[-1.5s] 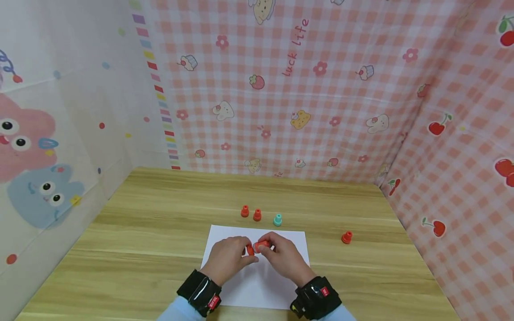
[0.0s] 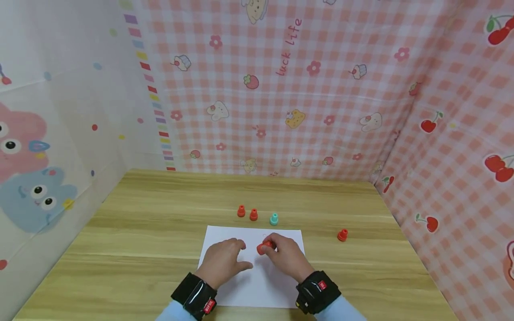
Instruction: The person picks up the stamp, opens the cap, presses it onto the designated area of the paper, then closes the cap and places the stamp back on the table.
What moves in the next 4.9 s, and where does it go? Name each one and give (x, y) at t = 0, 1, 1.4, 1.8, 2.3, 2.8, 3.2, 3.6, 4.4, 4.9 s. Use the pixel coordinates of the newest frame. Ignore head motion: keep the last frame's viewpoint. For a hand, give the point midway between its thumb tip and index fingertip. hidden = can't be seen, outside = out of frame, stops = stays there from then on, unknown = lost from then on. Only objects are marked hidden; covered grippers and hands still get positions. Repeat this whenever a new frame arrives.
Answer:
red stamp: (264, 247) (326, 234) stops
left hand: (248, 254) (236, 263) (235, 264) (236, 264) (236, 265) (236, 266) (234, 267) (232, 268) (227, 269) (233, 269)
right hand: (261, 243) (323, 229) (324, 230) (325, 230) (321, 224) (302, 218) (286, 217) (275, 215) (270, 216) (274, 216)

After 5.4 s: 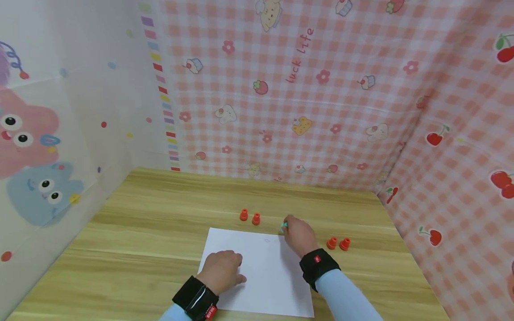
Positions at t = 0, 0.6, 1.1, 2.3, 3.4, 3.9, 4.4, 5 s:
teal stamp: (284, 227) (281, 239) (273, 249) (258, 257) (258, 258) (257, 258) (257, 257) (258, 248)
teal stamp cap: (281, 231) (277, 241) (268, 250) (254, 259) (254, 260) (252, 260) (253, 259) (252, 251)
left hand: (241, 271) (247, 265) (252, 258) (255, 263) (255, 264) (255, 264) (256, 263) (258, 255)
right hand: (281, 223) (278, 235) (270, 245) (256, 252) (255, 252) (254, 254) (255, 251) (256, 243)

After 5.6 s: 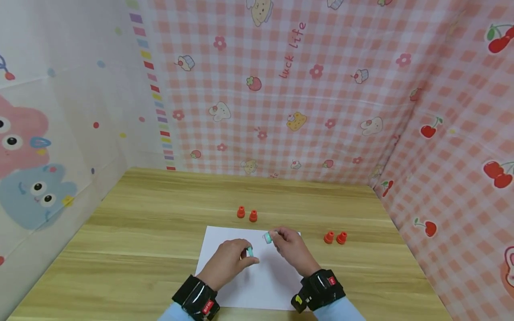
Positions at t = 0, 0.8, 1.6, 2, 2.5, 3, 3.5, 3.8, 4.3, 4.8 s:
teal stamp: (269, 237) (287, 230) (280, 233) stops
right hand: (267, 231) (283, 224) (278, 231) stops

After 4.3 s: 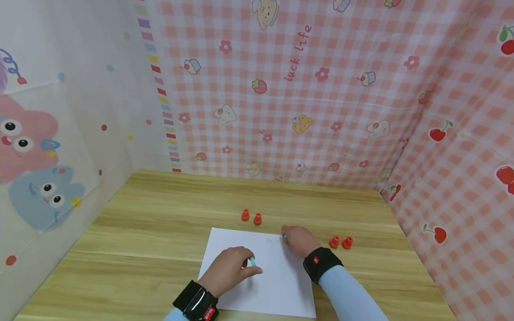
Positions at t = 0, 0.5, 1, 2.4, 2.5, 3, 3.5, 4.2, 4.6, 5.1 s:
teal stamp: (284, 237) (285, 235) (288, 231) (264, 259) (264, 259) (261, 260) (259, 257) (258, 257) (275, 250) (307, 237)
teal stamp cap: (253, 262) (251, 262) (252, 260) (254, 261) (254, 261) (255, 262) (253, 259) (252, 260) (270, 252) (304, 240)
left hand: (256, 264) (255, 264) (254, 263) (257, 264) (258, 265) (258, 267) (255, 265) (256, 263) (254, 259) (244, 270)
right hand: (281, 236) (282, 233) (283, 228) (260, 253) (260, 254) (257, 254) (255, 250) (254, 250) (271, 244) (302, 233)

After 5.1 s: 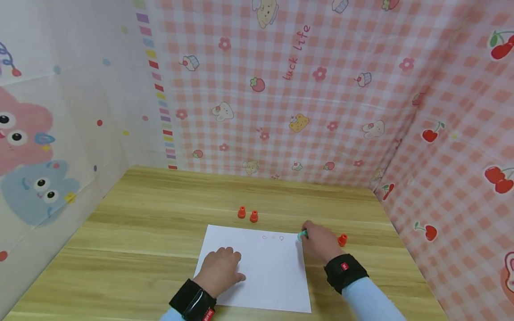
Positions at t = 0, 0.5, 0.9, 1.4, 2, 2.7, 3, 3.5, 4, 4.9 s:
teal stamp: (303, 235) (312, 234) (311, 236) (312, 238) (314, 237) stops
teal stamp cap: (300, 237) (311, 237) (311, 238) (311, 240) hidden hidden hidden (314, 240) stops
right hand: (298, 231) (311, 231) (311, 232) (312, 232) (307, 225) (280, 218) (271, 216) (261, 214) (255, 215) (255, 215)

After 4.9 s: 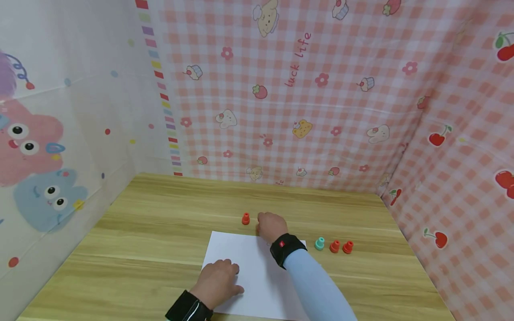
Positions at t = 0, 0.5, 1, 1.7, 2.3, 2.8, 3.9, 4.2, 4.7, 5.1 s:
red stamp: (258, 228) (260, 228) (268, 228) (278, 228) (280, 236) (272, 248) (251, 264) stops
left hand: (239, 279) (240, 278) (242, 277) (244, 277) (246, 275) (249, 270) stops
right hand: (259, 221) (262, 222) (270, 222) (277, 225) (279, 232) (270, 245) (250, 260) stops

